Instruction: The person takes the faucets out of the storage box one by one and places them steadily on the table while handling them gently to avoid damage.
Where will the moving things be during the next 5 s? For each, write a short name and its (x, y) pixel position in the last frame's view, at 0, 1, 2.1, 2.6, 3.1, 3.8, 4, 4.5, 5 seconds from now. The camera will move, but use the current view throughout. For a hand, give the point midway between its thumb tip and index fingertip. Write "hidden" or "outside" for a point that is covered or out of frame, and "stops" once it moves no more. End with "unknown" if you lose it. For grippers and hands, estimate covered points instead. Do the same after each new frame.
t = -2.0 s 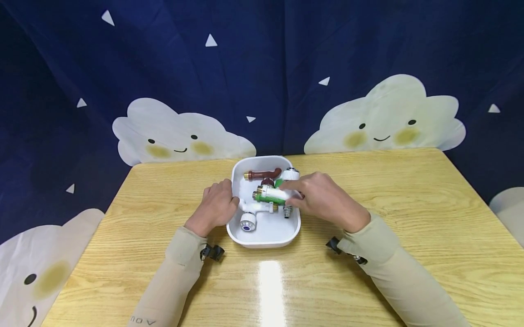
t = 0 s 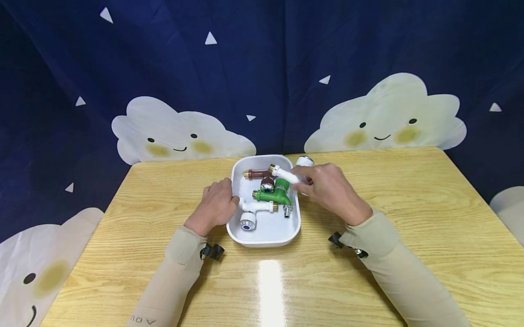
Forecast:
white faucet with ribbed knob: (293, 175) (298, 172) (304, 168) (306, 167) (308, 167) (310, 168) (311, 168) (311, 171) (311, 176)
right hand: (293, 180) (298, 177) (303, 173) (306, 171) (309, 169) (311, 170) (312, 170) (313, 173) (312, 177)

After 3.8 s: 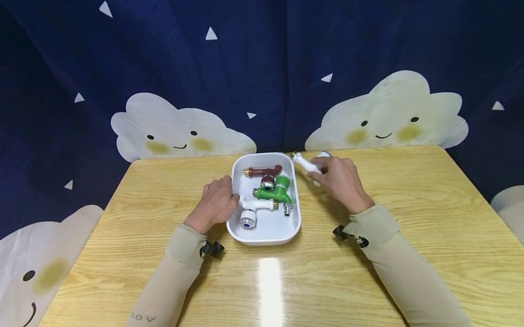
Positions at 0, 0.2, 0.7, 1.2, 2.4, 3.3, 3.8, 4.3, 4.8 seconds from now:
white faucet with ribbed knob: (310, 166) (311, 167) (312, 169) (312, 174) (311, 179) (309, 182) (307, 183) stops
right hand: (311, 168) (313, 168) (313, 171) (313, 175) (312, 179) (310, 183) (307, 184) stops

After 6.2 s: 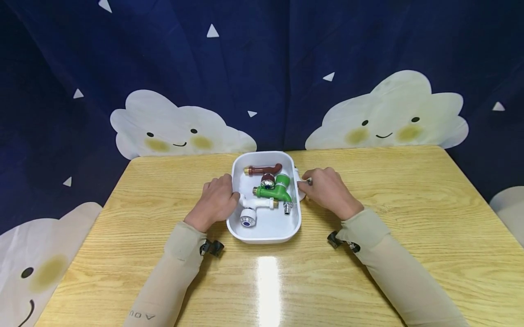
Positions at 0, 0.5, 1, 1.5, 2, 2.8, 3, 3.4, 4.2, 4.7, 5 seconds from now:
right hand: (302, 181) (306, 177) (306, 176) (302, 178) (296, 181) (285, 188) (282, 190) (279, 193) (271, 201) (268, 206) (268, 207)

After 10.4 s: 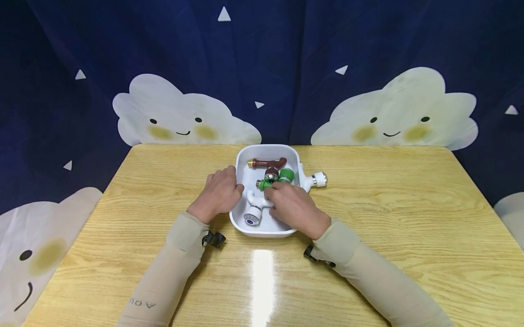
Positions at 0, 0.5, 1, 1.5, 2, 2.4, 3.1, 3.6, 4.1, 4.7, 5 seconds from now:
white faucet with blue-dotted chrome cap: (256, 205) (256, 206) (257, 205) (256, 202) (257, 197) stops

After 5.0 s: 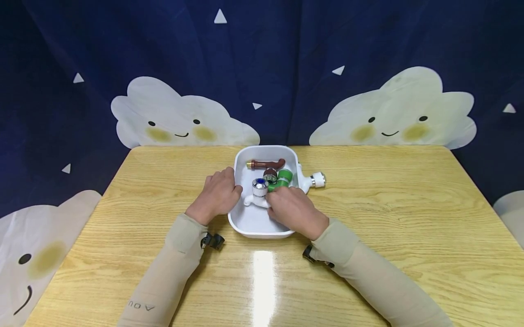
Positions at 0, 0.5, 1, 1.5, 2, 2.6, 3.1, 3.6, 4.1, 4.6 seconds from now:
white faucet with blue-dotted chrome cap: (258, 197) (258, 196) (258, 193) (258, 191) (259, 189) (261, 188) (263, 185) (267, 182) (273, 177) (279, 170)
right hand: (274, 206) (273, 206) (274, 204) (271, 201) (273, 200) (274, 200) (276, 200) (279, 200) (283, 196) (288, 191)

